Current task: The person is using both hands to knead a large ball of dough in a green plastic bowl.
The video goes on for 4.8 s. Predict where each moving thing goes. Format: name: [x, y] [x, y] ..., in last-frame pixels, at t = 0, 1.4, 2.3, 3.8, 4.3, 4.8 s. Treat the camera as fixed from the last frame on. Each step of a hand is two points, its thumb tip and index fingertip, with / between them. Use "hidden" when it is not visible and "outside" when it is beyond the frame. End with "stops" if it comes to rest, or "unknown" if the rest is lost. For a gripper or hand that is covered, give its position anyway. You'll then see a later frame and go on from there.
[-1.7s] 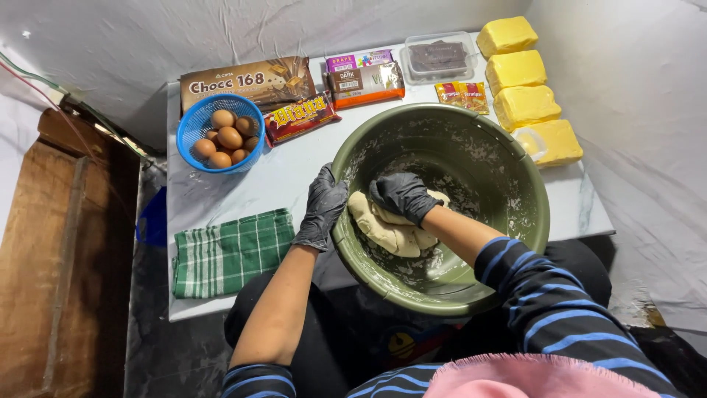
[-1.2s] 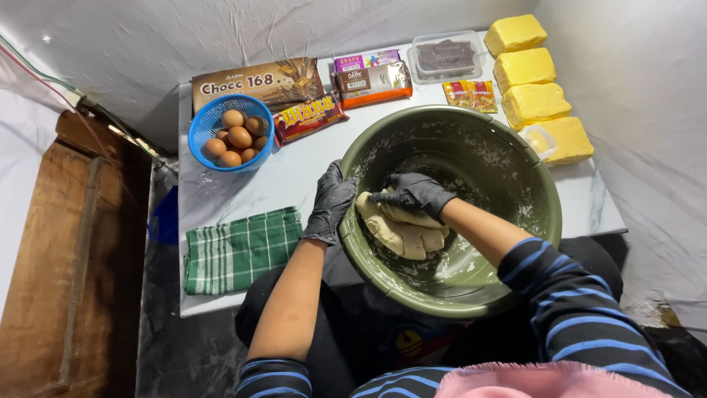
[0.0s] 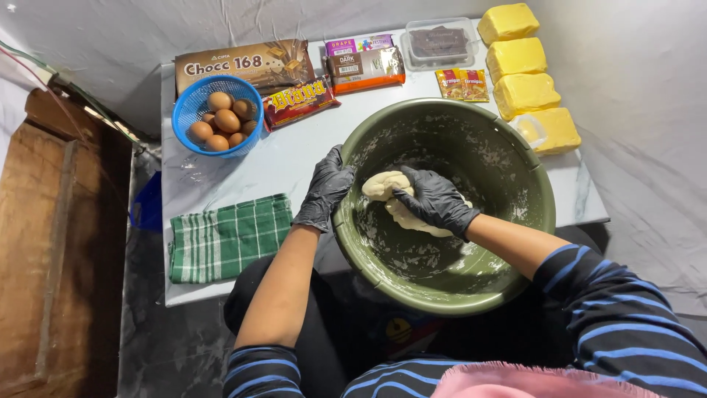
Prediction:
ball of pale dough: [409, 206] [397, 225] [403, 207] [457, 217] [415, 207] [415, 198]
right hand: [384, 190]/[393, 176] [390, 211]/[405, 196] [391, 163]/[406, 168] [459, 215]/[454, 180] [369, 196]/[381, 181] [468, 123]/[475, 118]

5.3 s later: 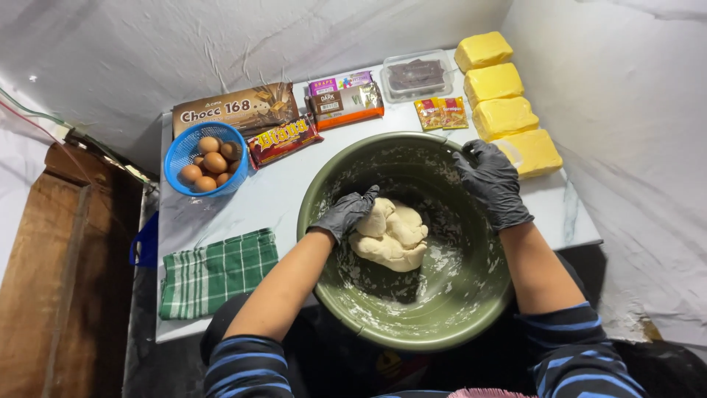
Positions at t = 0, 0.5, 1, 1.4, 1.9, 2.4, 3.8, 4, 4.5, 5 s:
ball of pale dough: [390, 234] [420, 254] [406, 269] [403, 263] [406, 249] [407, 238] [400, 263] [401, 272] [403, 247] [394, 230]
left hand: [383, 192]/[364, 198] [438, 252]/[425, 222] [408, 305]/[413, 264] [418, 254]/[403, 246] [419, 215]/[408, 220] [414, 195]/[407, 201] [418, 257]/[404, 222] [421, 279]/[434, 242] [420, 214]/[407, 212] [407, 188]/[397, 193]
right hand: [455, 153]/[465, 150] [458, 152]/[464, 153] [455, 150]/[459, 155] [453, 153]/[458, 155] [453, 155]/[457, 156] [457, 149]/[461, 153] [447, 147]/[453, 151] stops

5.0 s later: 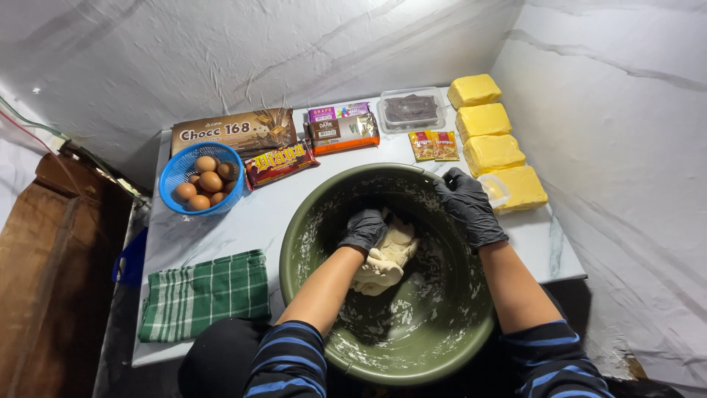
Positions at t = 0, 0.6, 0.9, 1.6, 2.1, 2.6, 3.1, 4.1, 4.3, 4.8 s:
ball of pale dough: [383, 255] [386, 252] [389, 266] [392, 272] [390, 264] [390, 253] [395, 242] [391, 267] [387, 266] [387, 250]
left hand: [397, 215]/[388, 219] [392, 256]/[392, 219] [412, 305]/[421, 277] [420, 283]/[416, 235] [420, 242]/[399, 234] [430, 219]/[409, 219] [403, 241]/[384, 197] [397, 284]/[380, 275] [401, 261]/[382, 266] [407, 225]/[390, 228]

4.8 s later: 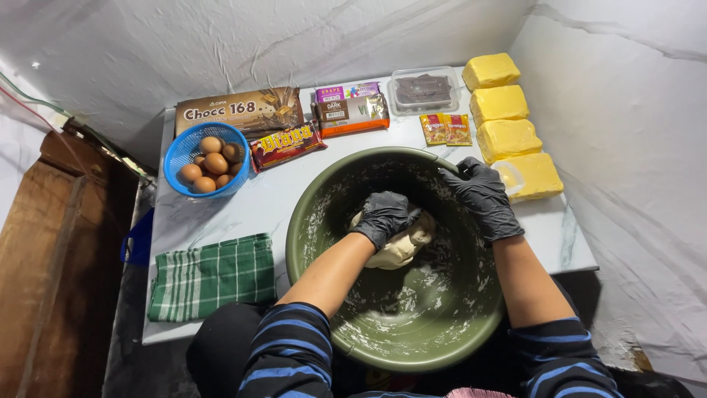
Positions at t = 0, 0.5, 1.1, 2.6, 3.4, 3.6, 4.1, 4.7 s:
ball of pale dough: [394, 237] [398, 238] [369, 287] [391, 264] [414, 249] [412, 249] [376, 255] [388, 267]
left hand: [416, 213]/[398, 214] [431, 210]/[411, 205] [400, 259]/[375, 270] [401, 215]/[392, 198] [430, 237]/[409, 206] [422, 230]/[409, 210] [365, 240]/[358, 226] [412, 268]/[418, 246]

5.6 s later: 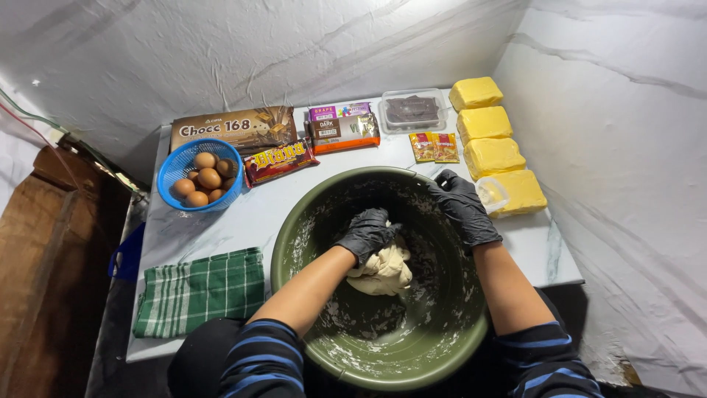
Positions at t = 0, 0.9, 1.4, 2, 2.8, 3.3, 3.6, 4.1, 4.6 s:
ball of pale dough: [380, 264] [368, 258] [380, 279] [381, 267] [380, 246] [387, 243] [391, 243] [367, 250] [383, 264]
green plastic bowl: [381, 277] [379, 273] [379, 278] [380, 277] [381, 266] [381, 265] [381, 263] [371, 239] [366, 246]
left hand: [401, 225]/[385, 226] [370, 250]/[344, 217] [400, 298]/[395, 248] [414, 251]/[401, 240] [373, 181]/[367, 199] [369, 232]/[350, 234] [403, 233]/[390, 243] [372, 242]/[353, 207] [403, 270]/[407, 223]
right hand: [427, 183]/[435, 186] [424, 182]/[433, 185] [421, 183]/[429, 185] [424, 185]/[431, 189] [439, 188]/[444, 189] [439, 201]/[443, 201] [443, 201]/[449, 202] [456, 219]/[456, 227] [447, 219]/[451, 223]

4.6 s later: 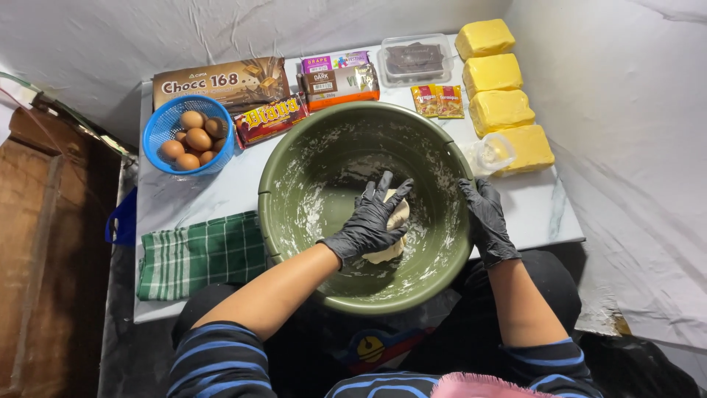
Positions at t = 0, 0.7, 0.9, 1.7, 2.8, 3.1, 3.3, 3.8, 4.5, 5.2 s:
ball of pale dough: [384, 226] [385, 209] [383, 205] [385, 239] [384, 219] [384, 206] [383, 196] [374, 194] [333, 227] [355, 233]
left hand: [405, 231]/[410, 183] [410, 183]/[396, 169] [409, 170]/[393, 160] [403, 215]/[389, 221] [411, 211]/[391, 189] [408, 178]/[388, 171] [399, 163]/[385, 163] [372, 158]/[352, 165] [346, 207]/[324, 213] [370, 260]/[388, 235]
right hand: [452, 178]/[456, 182] [457, 179]/[461, 182] [458, 175]/[463, 178] [439, 148]/[449, 153] [441, 151]/[448, 155] [445, 151]/[450, 153] [444, 149]/[449, 153] [448, 148]/[454, 157] [445, 161]/[453, 170] [446, 162]/[453, 170]

